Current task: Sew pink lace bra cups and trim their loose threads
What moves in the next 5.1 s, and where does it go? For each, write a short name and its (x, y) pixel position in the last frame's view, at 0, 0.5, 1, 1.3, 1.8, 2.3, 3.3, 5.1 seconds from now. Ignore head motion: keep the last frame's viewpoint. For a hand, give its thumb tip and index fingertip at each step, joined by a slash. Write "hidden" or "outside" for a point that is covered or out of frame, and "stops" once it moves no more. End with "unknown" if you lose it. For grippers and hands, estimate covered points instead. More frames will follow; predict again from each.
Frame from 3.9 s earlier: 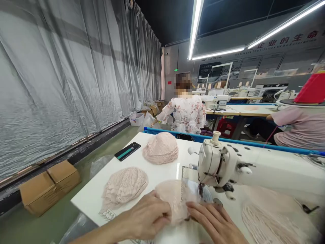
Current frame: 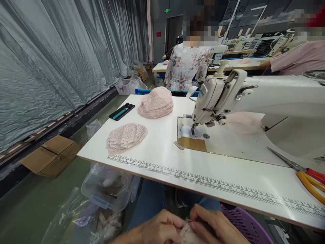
pink lace bra cup with sheer mesh lining: (188, 236) (189, 233) (187, 237) (184, 239) (175, 237) (177, 238) outside (162, 236)
left hand: (180, 241)/outside (192, 237)/outside (181, 240)/outside (178, 238)/outside outside/(175, 237) (182, 243)/(177, 239) outside (150, 242)/(144, 232)

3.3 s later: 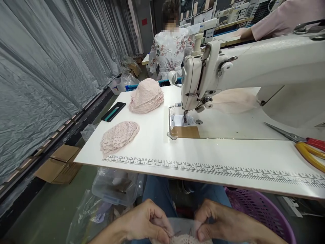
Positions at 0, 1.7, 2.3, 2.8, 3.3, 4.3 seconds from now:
pink lace bra cup with sheer mesh lining: (183, 234) (160, 225) (161, 228) (168, 228) (178, 216) (177, 221)
left hand: outside/(173, 239) (146, 233)/(144, 224) (158, 235)/(152, 228) outside/(164, 231) (162, 234)/(158, 230) (161, 237)/outside
right hand: (194, 241)/outside (181, 220)/(182, 224) (174, 242)/(172, 230) (180, 228)/(181, 237) outside/(182, 216) (188, 220)/(180, 232)

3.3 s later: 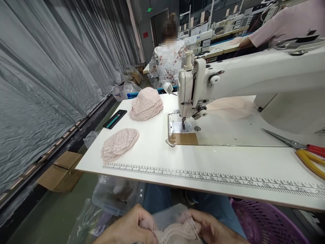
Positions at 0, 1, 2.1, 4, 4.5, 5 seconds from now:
pink lace bra cup with sheer mesh lining: (177, 228) (176, 233) (179, 232) (179, 237) outside outside
left hand: outside/(156, 243) outside outside outside outside outside
right hand: outside/(181, 228) (187, 232)/outside (190, 230)/(173, 226) unknown

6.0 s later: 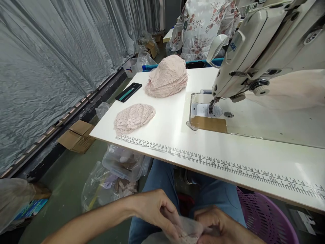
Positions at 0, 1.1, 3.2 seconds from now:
pink lace bra cup with sheer mesh lining: (187, 232) (189, 223) (190, 219)
left hand: outside/(185, 232) (183, 240)/(186, 227) (185, 229)/(160, 222)

